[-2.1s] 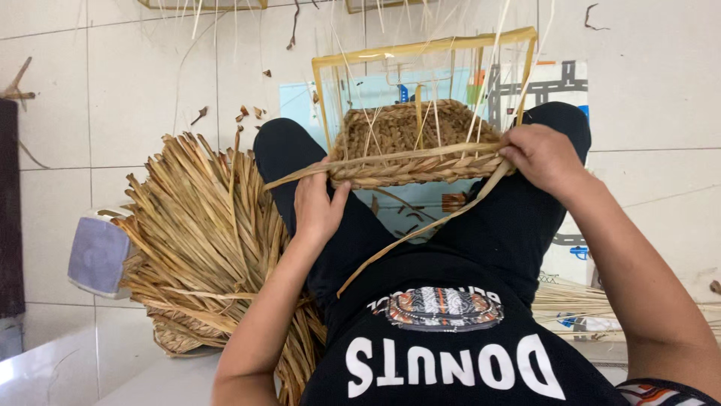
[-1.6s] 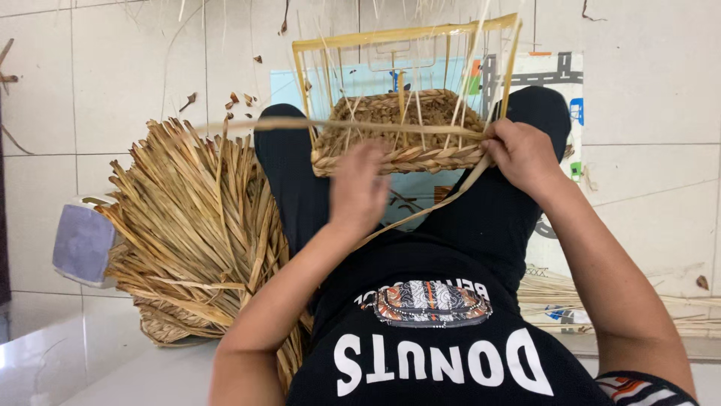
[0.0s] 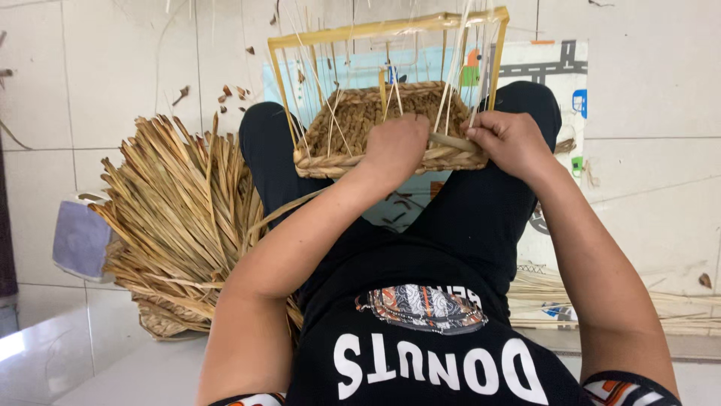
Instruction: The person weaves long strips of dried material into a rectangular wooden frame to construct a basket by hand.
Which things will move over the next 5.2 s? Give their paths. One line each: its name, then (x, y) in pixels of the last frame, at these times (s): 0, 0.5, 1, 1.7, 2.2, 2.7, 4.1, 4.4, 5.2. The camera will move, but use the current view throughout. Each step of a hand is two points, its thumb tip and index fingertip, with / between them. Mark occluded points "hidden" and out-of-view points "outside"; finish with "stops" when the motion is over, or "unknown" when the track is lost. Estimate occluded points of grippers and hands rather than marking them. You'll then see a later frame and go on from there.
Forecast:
thin dried fiber strip: (295, 205) (298, 187) (316, 229) (328, 208) (290, 191) (334, 128) (288, 168) (285, 177) (242, 172)
dried fiber strip with orange tip: (451, 142) (361, 119) (339, 170) (311, 223) hidden hidden (309, 162) (326, 119) (305, 182)
left hand: (415, 135)/(415, 130) (434, 157)/(442, 144) (439, 155)/(446, 160) (418, 167)/(421, 157) (406, 145)/(412, 132) (435, 134)/(447, 121) (402, 141)/(392, 134) (402, 143)/(396, 146) (384, 153)/(383, 148)
right hand: (469, 129)/(470, 129) (453, 137)/(456, 132) (451, 142)/(456, 133) (449, 133)/(444, 128) (430, 147)/(435, 135) (446, 152)/(449, 148) (413, 138)/(422, 130) (420, 141)/(424, 139) (415, 134)/(414, 132)

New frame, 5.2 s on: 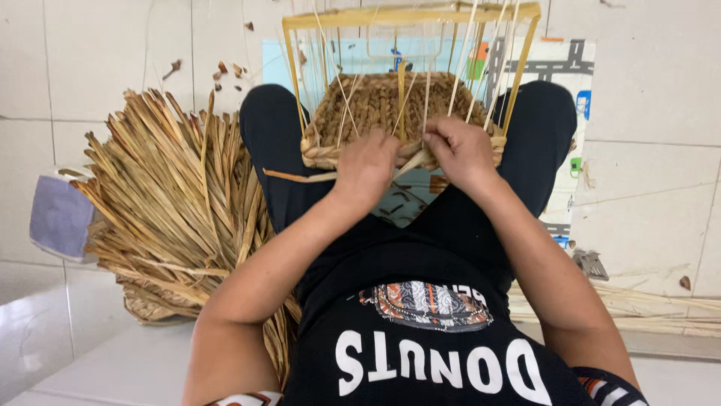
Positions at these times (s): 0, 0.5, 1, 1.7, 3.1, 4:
thin dried fiber strip: (245, 163) (216, 158) (301, 133) (445, 42) (355, 184) (375, 203)
dried fiber strip with orange tip: (310, 177) (288, 182) (304, 175) (307, 170) (343, 243) (352, 255)
left hand: (393, 153)/(392, 148) (385, 141)/(384, 132) (400, 149)/(401, 142) (402, 110)/(409, 87) (343, 156)/(349, 150) (399, 142)/(398, 137)
right hand: (426, 136)/(425, 133) (427, 131)/(431, 126) (415, 137)/(417, 132) (415, 132)/(417, 133) (404, 156)/(397, 147) (416, 149)/(416, 146)

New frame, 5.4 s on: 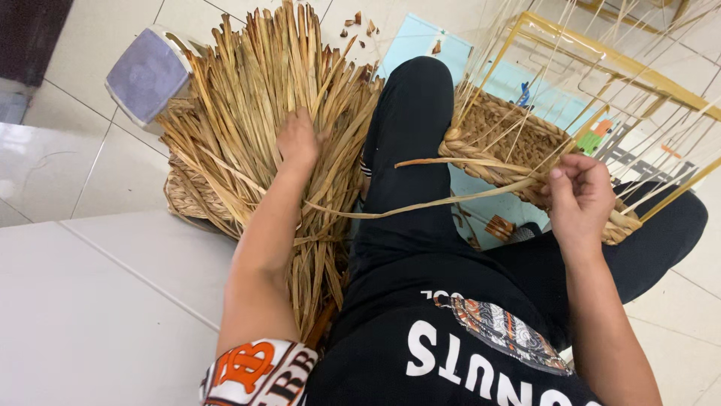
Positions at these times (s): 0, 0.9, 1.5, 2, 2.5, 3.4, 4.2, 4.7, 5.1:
rectangular basket frame with woven base: (563, 135) (579, 136) (579, 136) (592, 139) (586, 146) (594, 150) (587, 149) (600, 149) (598, 153)
thin dried fiber strip: (417, 206) (436, 204) (436, 204) hidden hidden (373, 165) (378, 200) (383, 198) (421, 140)
dried fiber strip with orange tip: (462, 161) (462, 160) (462, 160) (441, 160) (447, 156) (429, 163) (441, 183) (511, 186) (441, 124)
long wide dried fiber strip: hidden (530, 129) (371, 168) (371, 163) (367, 154) (344, 151) (410, 98) (389, 144) (371, 104)
left hand: (318, 129)/(303, 124) (393, 104)/(401, 92) (472, 181)/(474, 176) (507, 185)/(510, 172) (522, 180)/(519, 172) (490, 158)/(498, 154) (510, 202)/(514, 203) (477, 183)/(479, 169) (476, 151)/(482, 144)
right hand: (556, 171)/(564, 164) outside (548, 187)/(556, 180) (561, 172)/(558, 167) (526, 195)/(533, 191) (516, 173)/(526, 170) (506, 175)/(509, 174) (515, 164)/(512, 157) (520, 160)/(522, 162)

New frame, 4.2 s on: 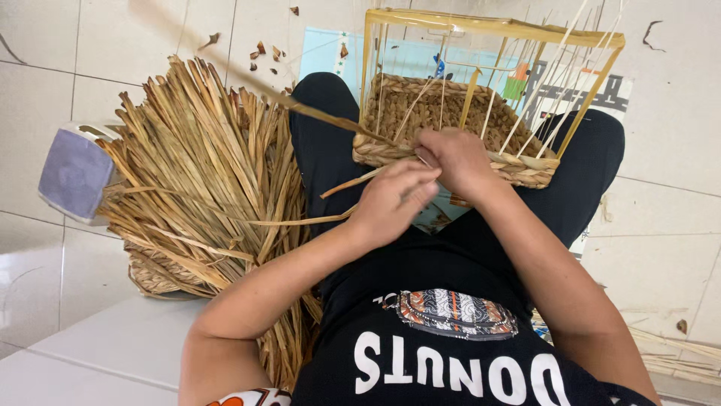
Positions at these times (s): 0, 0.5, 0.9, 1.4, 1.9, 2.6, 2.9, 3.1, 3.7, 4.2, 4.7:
rectangular basket frame with woven base: (471, 107) (474, 106) (479, 109) (481, 110) (479, 104) (477, 108) (480, 110) (482, 108) (487, 106) (496, 104) (490, 105)
thin dried fiber strip: (293, 221) (285, 222) (313, 151) (303, 152) (317, 148) (309, 203) (382, 169) (375, 172) (286, 144) (354, 67) (306, 122)
dried fiber strip with orange tip: (349, 184) (404, 168) (326, 129) (349, 112) (388, 200) (379, 228) (380, 197) (379, 196) (377, 155) (376, 117) (351, 141)
long wide dried fiber strip: (304, 109) (296, 161) (268, 127) (309, 95) (283, 81) (269, 135) (248, 152) (263, 177) (257, 169) (265, 167) (284, 182)
left hand: (421, 180)/(428, 178) (391, 170)/(387, 156) (385, 139)/(388, 131) (385, 151)/(389, 137) (388, 171)/(388, 164) (400, 175)/(402, 167) (370, 148)/(371, 140) (366, 148)/(368, 145) (370, 137)/(372, 134) (385, 149)/(390, 136) (395, 166)/(392, 162)
right hand: (420, 152)/(423, 149) (421, 140)/(416, 134) (423, 135)/(427, 136) (408, 142)/(416, 140) (412, 140)/(420, 136) (399, 146)/(400, 141) (402, 146)/(397, 144) (403, 133)/(397, 130) (411, 130)/(418, 127) (398, 140)/(401, 132) (384, 145)/(390, 140)

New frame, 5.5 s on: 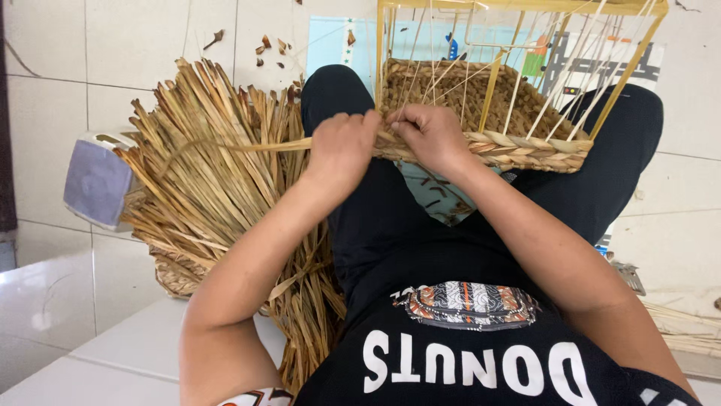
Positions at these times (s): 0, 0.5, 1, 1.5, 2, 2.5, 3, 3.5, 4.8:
rectangular basket frame with woven base: (501, 86) (503, 88) (501, 90) (497, 86) (491, 86) (484, 90) (489, 88) (491, 96) (494, 95)
thin dried fiber strip: (327, 135) (346, 145) (306, 139) (356, 143) (347, 145) (324, 148) (312, 150) (337, 74) hidden
long wide dried fiber strip: (259, 148) (334, 118) (312, 25) (329, 42) (232, 42) (251, 150) (446, 248) (430, 272) (444, 259)
left hand: (367, 135)/(366, 129) (293, 108)/(292, 103) (375, 93)/(371, 79) (366, 103)/(366, 99) (341, 111)/(332, 112) (129, 145)/(176, 137) (369, 165)/(369, 155) (373, 130)/(370, 127) (382, 140)/(387, 134)
right hand: (393, 123)/(392, 121) (378, 135)/(385, 135) (386, 123)/(386, 115) (382, 124)/(380, 120) (375, 128)/(361, 100) (375, 122)/(362, 111) (387, 156)/(388, 147) (387, 199)/(385, 186) (422, 194)/(420, 185)

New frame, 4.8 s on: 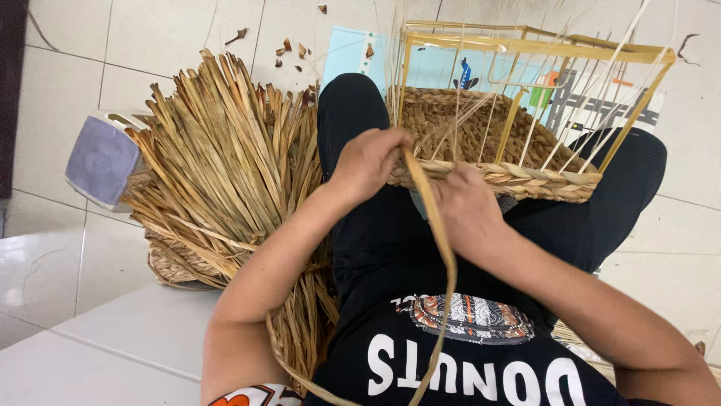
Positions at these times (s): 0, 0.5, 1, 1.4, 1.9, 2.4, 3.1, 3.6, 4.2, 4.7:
rectangular basket frame with woven base: (516, 118) (515, 117) (513, 113) (516, 117) (516, 117) (519, 117) (507, 113) (502, 112) stops
thin dried fiber strip: hidden (416, 232) (416, 230) (418, 230) (422, 227) (485, 140) (494, 163) (499, 178) stops
long wide dried fiber strip: (451, 271) (542, 216) (574, 144) (598, 157) (570, 200) (604, 209) (572, 209) (533, 219) (498, 209) (498, 209)
left hand: (402, 149)/(408, 144) (406, 148)/(407, 141) (409, 157)/(415, 143) (414, 147)/(410, 147) (422, 155)/(420, 150) (431, 160)/(430, 155) (423, 149)/(423, 146) (428, 138)/(421, 142) (266, 160)/(255, 165) (255, 162)/(246, 161)
right hand: (435, 206)/(434, 196) (421, 149)/(419, 147) (532, 146)/(583, 101) (479, 161)/(485, 161) (428, 233)/(416, 226) (458, 159)/(449, 156) (460, 167)/(465, 157) (634, 265)/(635, 252) (551, 223)/(566, 196) (535, 230)/(547, 201)

